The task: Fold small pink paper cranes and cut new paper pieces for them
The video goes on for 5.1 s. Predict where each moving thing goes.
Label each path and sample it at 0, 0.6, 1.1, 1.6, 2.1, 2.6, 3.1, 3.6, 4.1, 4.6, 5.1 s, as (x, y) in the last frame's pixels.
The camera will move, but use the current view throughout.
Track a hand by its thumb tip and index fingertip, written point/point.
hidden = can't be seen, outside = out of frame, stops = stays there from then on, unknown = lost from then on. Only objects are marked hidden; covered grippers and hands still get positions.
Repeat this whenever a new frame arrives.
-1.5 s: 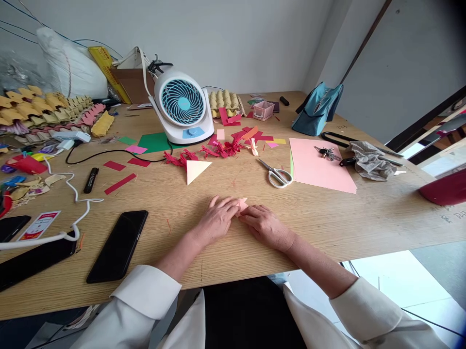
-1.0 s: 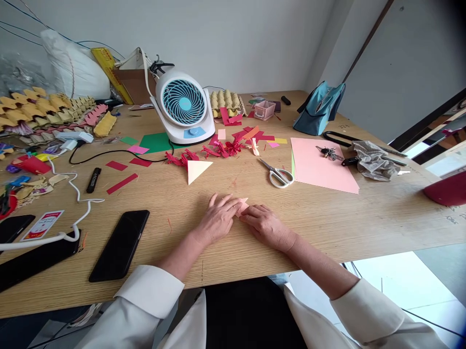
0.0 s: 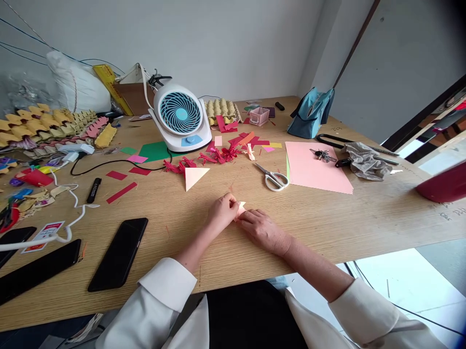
small folded pink paper crane: (240, 208) (236, 209) (234, 208) (236, 208) (236, 208) (238, 205) (238, 204) (239, 200) stops
right hand: (243, 226)/(237, 227) (247, 208)/(246, 201) (233, 200)/(238, 204) (235, 197)/(240, 201) (235, 197)/(238, 201) (238, 194)/(242, 198) (238, 195)/(241, 199) (242, 192)/(245, 197) (240, 193)/(242, 197) (238, 195)/(242, 200) (239, 193)/(246, 201)

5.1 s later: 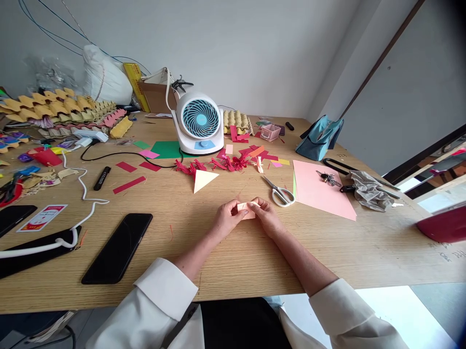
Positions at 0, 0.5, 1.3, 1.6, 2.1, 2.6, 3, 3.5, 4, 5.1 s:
small folded pink paper crane: (247, 209) (246, 214) (243, 217) (244, 216) (247, 210) (248, 205) (248, 201) (247, 205) (239, 210) (238, 207)
left hand: (247, 210)/(241, 214) (249, 209)/(239, 215) (246, 207)/(231, 216) (242, 204)/(233, 215) (250, 208)/(244, 215) (250, 209)/(246, 214) (249, 211)/(247, 212) (245, 203)/(242, 206) (242, 201)/(237, 207) (237, 198)/(231, 204)
right hand: (250, 203)/(254, 212) (249, 204)/(252, 212) (247, 207)/(248, 214) (249, 206)/(250, 213) (252, 202)/(255, 209) (254, 199)/(254, 205) (251, 201)/(254, 209) (242, 210)/(245, 213) (239, 217)/(244, 220) (241, 216)/(248, 223)

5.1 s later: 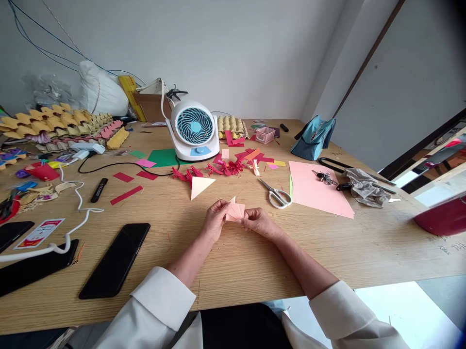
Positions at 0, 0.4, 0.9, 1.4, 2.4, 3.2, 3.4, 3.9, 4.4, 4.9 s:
small folded pink paper crane: (234, 211) (237, 214) (235, 217) (237, 234) (240, 237) (239, 239) (240, 238) (240, 239) (239, 236) (241, 235)
left hand: (233, 203)/(228, 209) (239, 209)/(236, 210) (237, 209)/(235, 210) (232, 226)/(235, 228) (236, 240)/(241, 245) (234, 240)/(242, 246) (237, 235)/(240, 242) (238, 234)/(240, 237) stops
right hand: (237, 221)/(245, 227) (244, 213)/(242, 205) (242, 214)/(243, 215) (243, 230)/(241, 228) (245, 236)/(246, 238) (247, 237)/(246, 241) (248, 235)/(248, 240) (245, 233)/(248, 237) stops

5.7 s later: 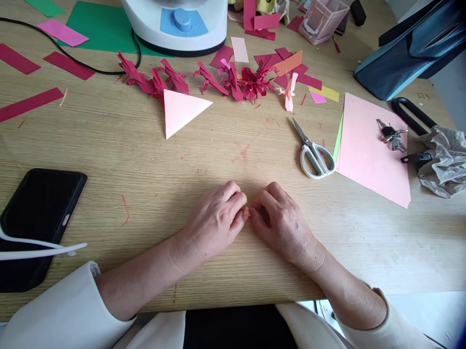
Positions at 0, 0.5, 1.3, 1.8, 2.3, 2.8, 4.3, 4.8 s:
small folded pink paper crane: (246, 212) (239, 215) (239, 211) (241, 212) (240, 214) (241, 222) (240, 215) (238, 197)
left hand: (244, 208)/(240, 213) (229, 225)/(251, 215) (234, 237)/(248, 218) (237, 241)/(249, 216) (240, 249)/(248, 216) (244, 248)/(254, 219) (260, 211)/(251, 203) (248, 190)/(245, 191)
right hand: (255, 208)/(257, 214) (257, 208)/(258, 213) (250, 244)/(245, 216) (239, 248)/(247, 217) (243, 245)/(246, 215) (248, 237)/(259, 209) (276, 254)/(266, 239) unknown

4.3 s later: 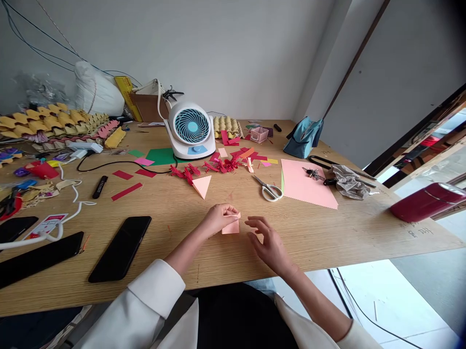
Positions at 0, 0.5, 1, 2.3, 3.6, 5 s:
small folded pink paper crane: (232, 223) (230, 215) hidden (231, 211) (233, 210) (233, 207)
left hand: (241, 217)/(237, 217) (234, 209)/(233, 211) unknown

